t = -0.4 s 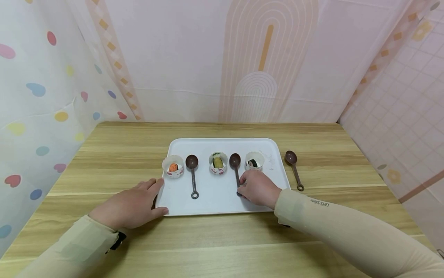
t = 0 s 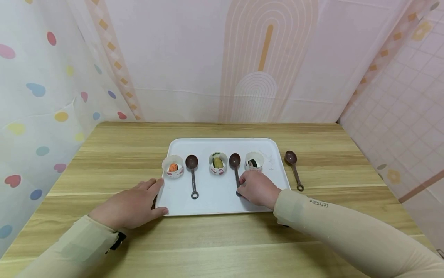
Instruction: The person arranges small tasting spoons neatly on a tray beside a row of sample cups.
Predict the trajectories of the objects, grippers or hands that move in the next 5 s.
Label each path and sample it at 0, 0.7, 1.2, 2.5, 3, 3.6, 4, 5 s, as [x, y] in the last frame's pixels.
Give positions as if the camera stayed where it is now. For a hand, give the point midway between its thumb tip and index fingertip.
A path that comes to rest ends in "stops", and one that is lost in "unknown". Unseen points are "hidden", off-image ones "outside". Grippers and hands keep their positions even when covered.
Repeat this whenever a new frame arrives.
right hand: [229, 189] [228, 189] [228, 189] [233, 169] [235, 164] [235, 165] [235, 165] [241, 165]

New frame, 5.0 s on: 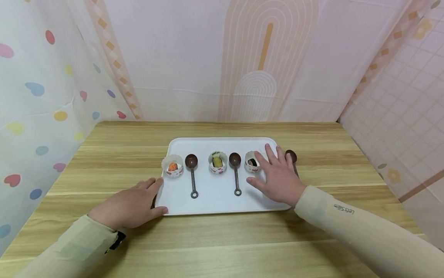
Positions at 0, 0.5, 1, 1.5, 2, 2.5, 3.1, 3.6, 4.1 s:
right hand: [241, 164] [248, 163] [255, 163] [263, 164] [274, 164] [279, 167] [285, 171] [286, 175] [287, 182]

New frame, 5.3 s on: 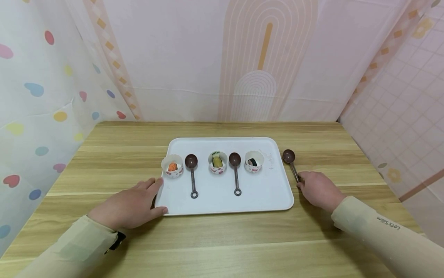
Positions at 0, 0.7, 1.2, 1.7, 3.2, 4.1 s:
brown plastic tasting spoon: [293, 168] [292, 166] [292, 164] [287, 163] [273, 170] [272, 170]
right hand: [288, 186] [287, 181] [285, 178] [279, 177] [265, 186] [264, 187]

